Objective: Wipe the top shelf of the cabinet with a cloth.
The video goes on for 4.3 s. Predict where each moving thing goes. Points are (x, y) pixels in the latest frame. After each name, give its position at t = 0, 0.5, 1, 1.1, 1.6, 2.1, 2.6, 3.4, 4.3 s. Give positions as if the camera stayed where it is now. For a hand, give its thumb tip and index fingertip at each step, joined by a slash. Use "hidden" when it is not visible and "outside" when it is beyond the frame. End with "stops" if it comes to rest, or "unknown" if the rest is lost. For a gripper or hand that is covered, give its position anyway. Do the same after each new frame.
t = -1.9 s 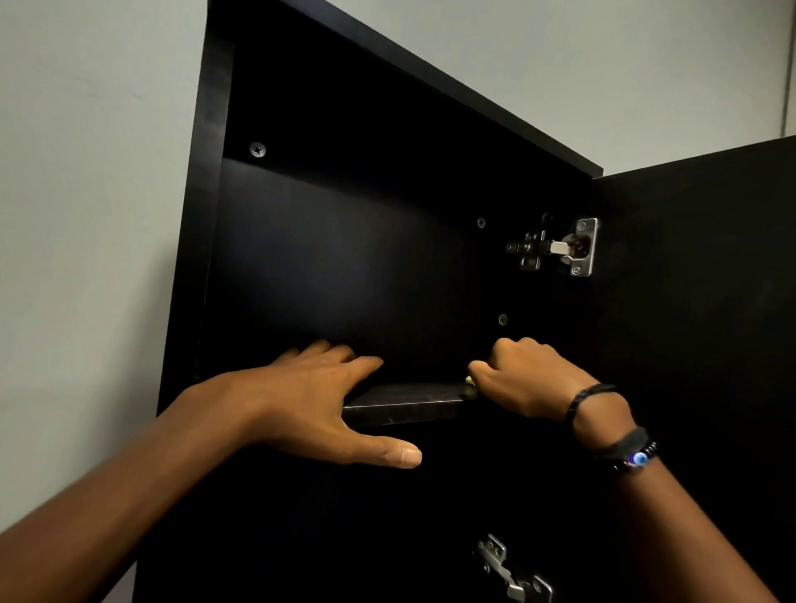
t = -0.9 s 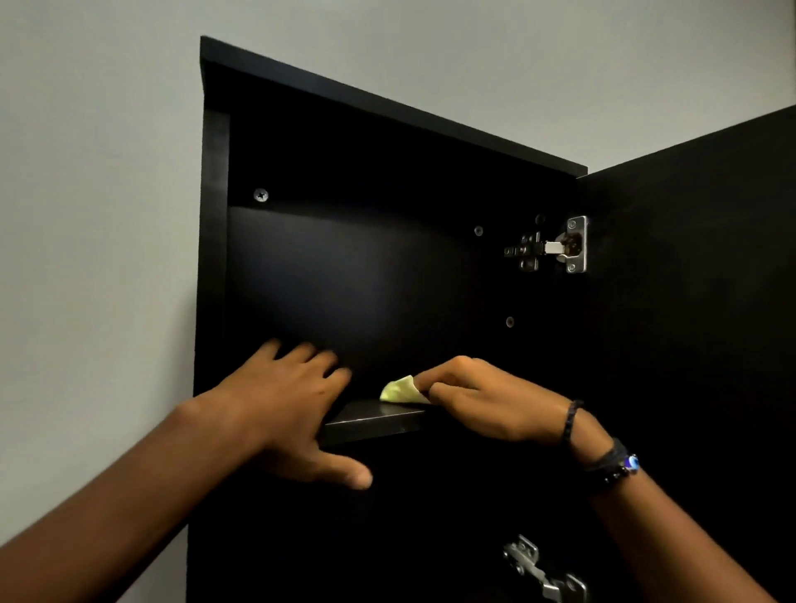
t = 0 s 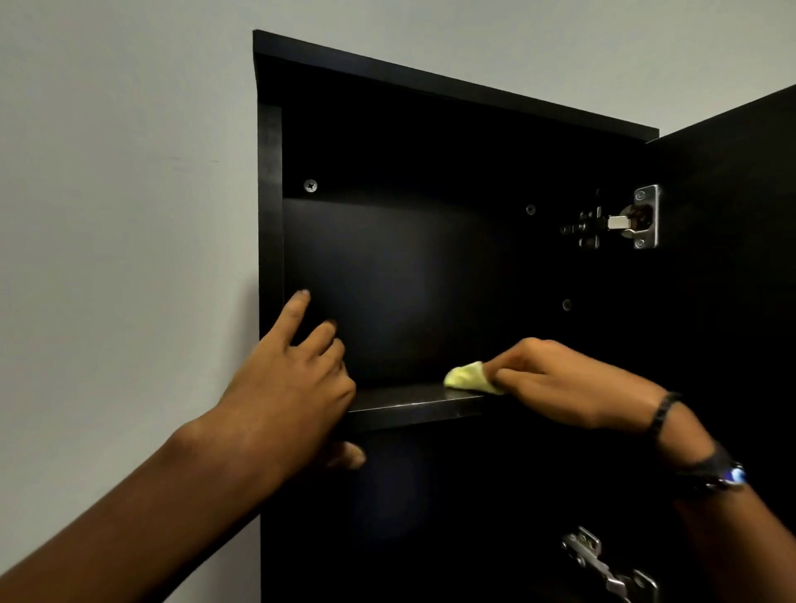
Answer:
yellow cloth wipe: (469, 378) (535, 360) (519, 373) (480, 380) (549, 371) (463, 381) (474, 586) outside outside
left hand: (372, 449)/(342, 357) (449, 425)/(427, 375) (450, 433)/(398, 388) (447, 433)/(389, 396) (371, 488)/(333, 383) (338, 501)/(327, 391) outside/(369, 576) outside outside
right hand: (488, 369)/(487, 391) (547, 367)/(548, 371) (546, 381)/(533, 400) (512, 413)/(483, 406) (587, 438)/(537, 369) (491, 437)/(476, 392) outside/(463, 586) outside outside

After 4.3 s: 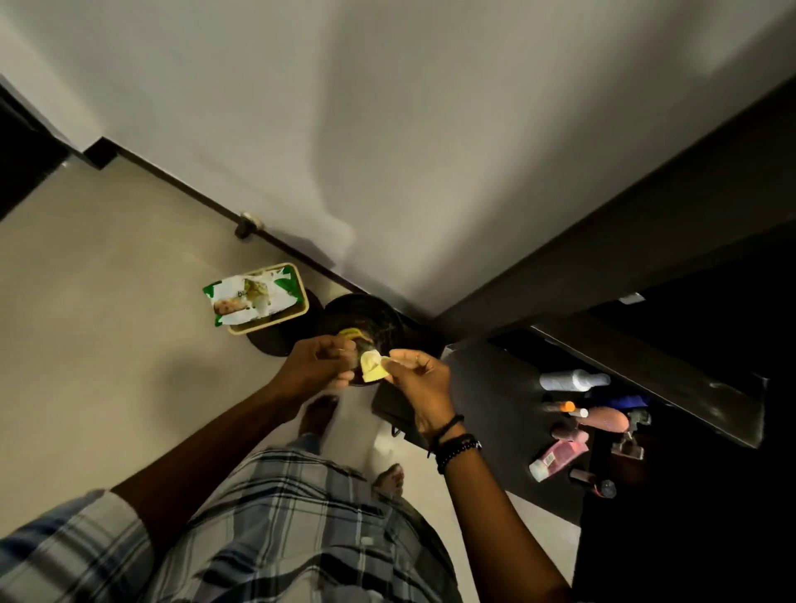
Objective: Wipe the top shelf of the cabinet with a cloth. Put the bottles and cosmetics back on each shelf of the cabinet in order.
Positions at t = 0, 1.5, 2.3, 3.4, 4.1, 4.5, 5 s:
white sunscreen bottle: (572, 380) (572, 380) (572, 380) (567, 388) (732, 447) outside hidden
blue lotion bottle: (627, 402) (627, 402) (627, 402) (637, 410) outside outside hidden
left hand: (352, 364)/(355, 350) (486, 432)/(499, 431) (598, 419)/(580, 383) (570, 394)/(583, 380) (777, 433)/outside unknown
right hand: (383, 364)/(388, 358) (531, 449)/(544, 433) (611, 460)/(612, 448) (655, 416)/(653, 412) outside unknown

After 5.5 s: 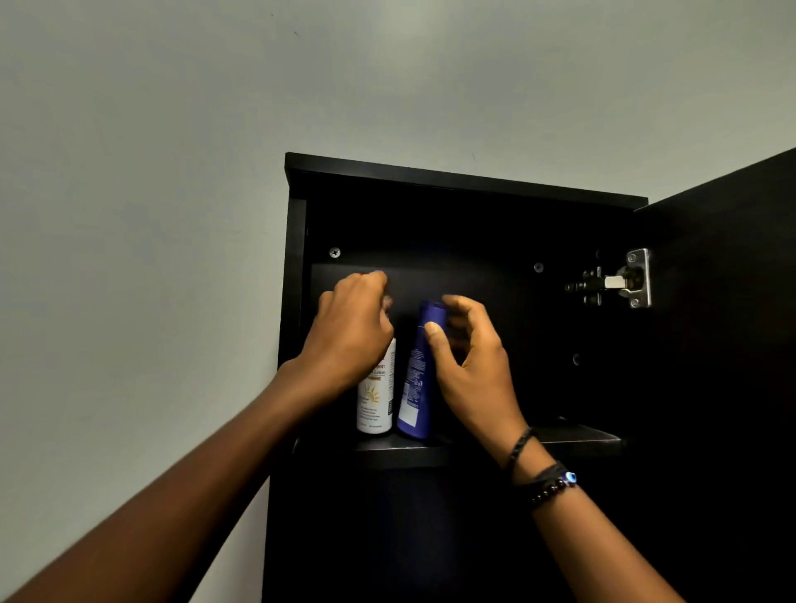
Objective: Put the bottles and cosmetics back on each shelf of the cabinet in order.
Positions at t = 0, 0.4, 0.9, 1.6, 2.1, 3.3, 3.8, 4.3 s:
white sunscreen bottle: (377, 385) (365, 381) (357, 359) (357, 355) (350, 365) stops
blue lotion bottle: (422, 370) (397, 368) (407, 362) (389, 363) stops
left hand: (382, 301)/(386, 301) (372, 336)/(360, 313) (371, 382)/(344, 335) (366, 390)/(341, 331) (355, 433)/(350, 352) outside outside outside
right hand: (428, 326)/(440, 298) (399, 367)/(420, 333) (396, 379)/(412, 357) (381, 395)/(396, 362) (402, 401)/(415, 375) outside outside outside

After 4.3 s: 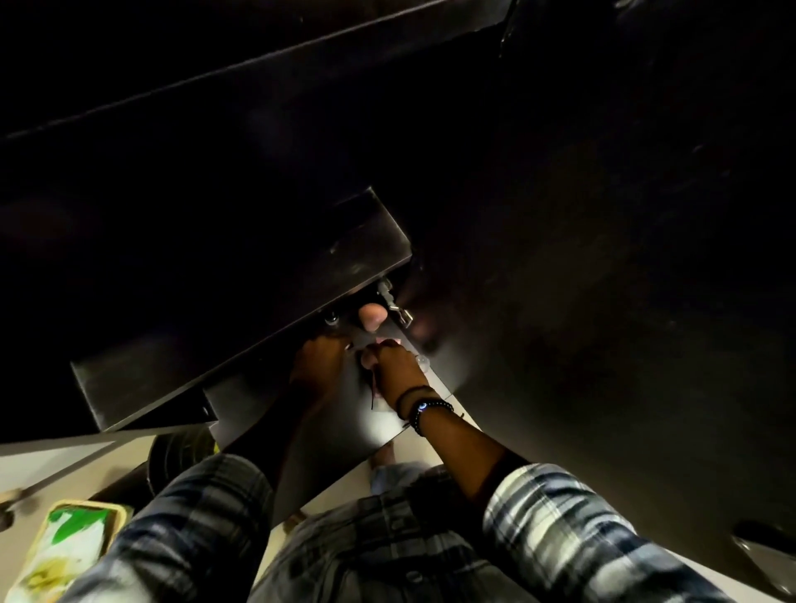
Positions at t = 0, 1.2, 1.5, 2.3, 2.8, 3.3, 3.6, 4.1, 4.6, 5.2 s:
small pink bottle: (369, 357) hidden hidden outside outside outside stops
peach rounded bottle: (372, 316) (372, 316) (372, 316) (372, 316) (372, 316) (372, 316) (372, 316) (372, 316) (377, 317) (325, 373)
pink squeeze tube: outside outside outside outside outside outside outside outside (400, 378) (362, 453)

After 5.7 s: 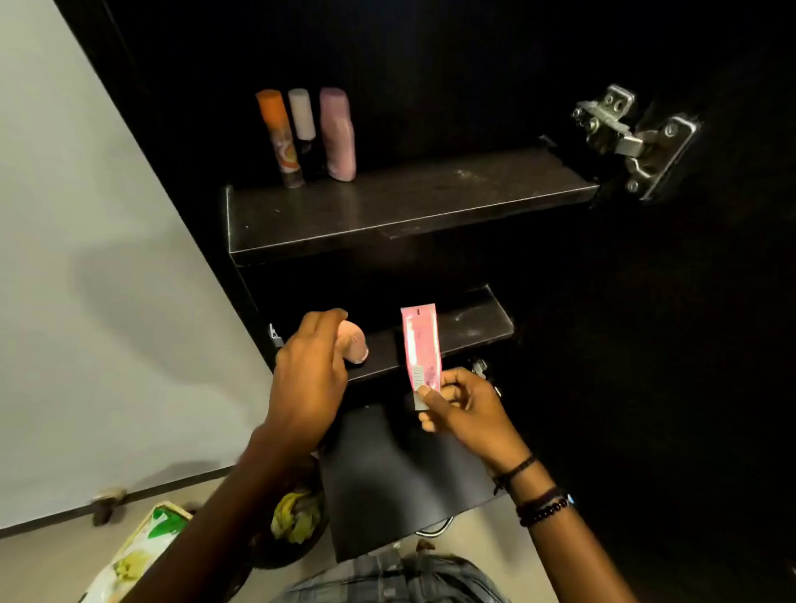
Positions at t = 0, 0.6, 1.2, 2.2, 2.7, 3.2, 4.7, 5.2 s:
peach rounded bottle: (352, 342) hidden hidden (321, 324) stops
pink squeeze tube: (422, 352) (377, 324) (377, 324) (383, 329) stops
small dark bottle with blue-white label: (429, 388) (429, 388) (429, 388) (429, 388) (433, 386) (439, 394) (352, 174) (351, 169)
red and black bottle: (497, 441) (497, 441) (497, 441) (493, 440) (492, 439) (484, 428) (408, 125) (395, 130)
left hand: (343, 341)/(344, 314) (320, 336)/(324, 323) (324, 352)/(325, 309) (434, 416)/(437, 385) (438, 386)/(431, 382) (434, 389)/(437, 377) (348, 128)/(344, 87) (347, 160)/(327, 88)
right hand: (422, 392)/(425, 390) (389, 354)/(397, 355) (403, 332)/(396, 325) (480, 426)/(494, 402) (499, 443)/(493, 417) (488, 430)/(484, 406) (391, 143)/(421, 71) (379, 161)/(407, 107)

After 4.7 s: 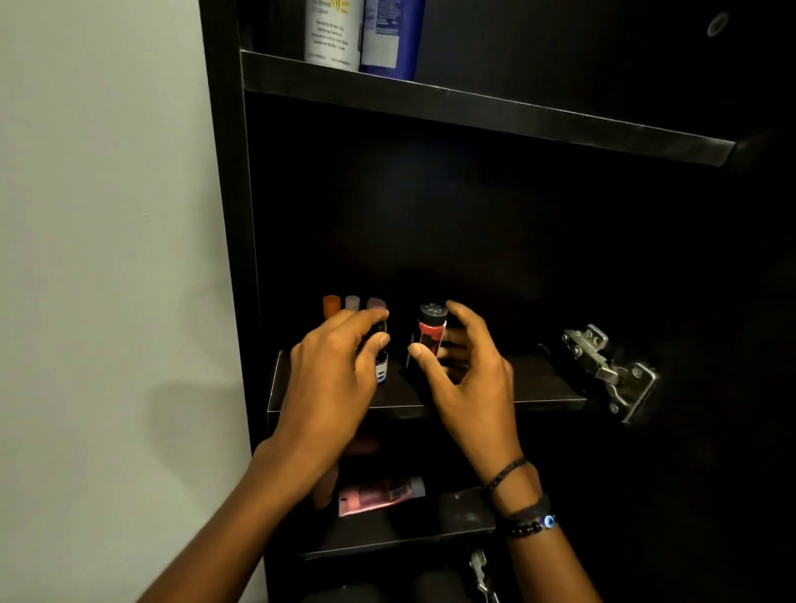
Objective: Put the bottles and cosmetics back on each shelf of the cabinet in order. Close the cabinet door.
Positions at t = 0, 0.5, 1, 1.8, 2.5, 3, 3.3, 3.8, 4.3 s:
black cabinet door: (703, 373) (703, 373) (703, 373) (703, 373) outside outside outside (352, 525) (396, 425)
left hand: (384, 334)/(387, 306) (379, 353)/(375, 307) (366, 399)/(367, 363) outside outside outside outside outside outside
right hand: (414, 346)/(443, 302) (403, 355)/(430, 321) (416, 378)/(456, 340) outside outside outside outside outside (245, 597)/outside

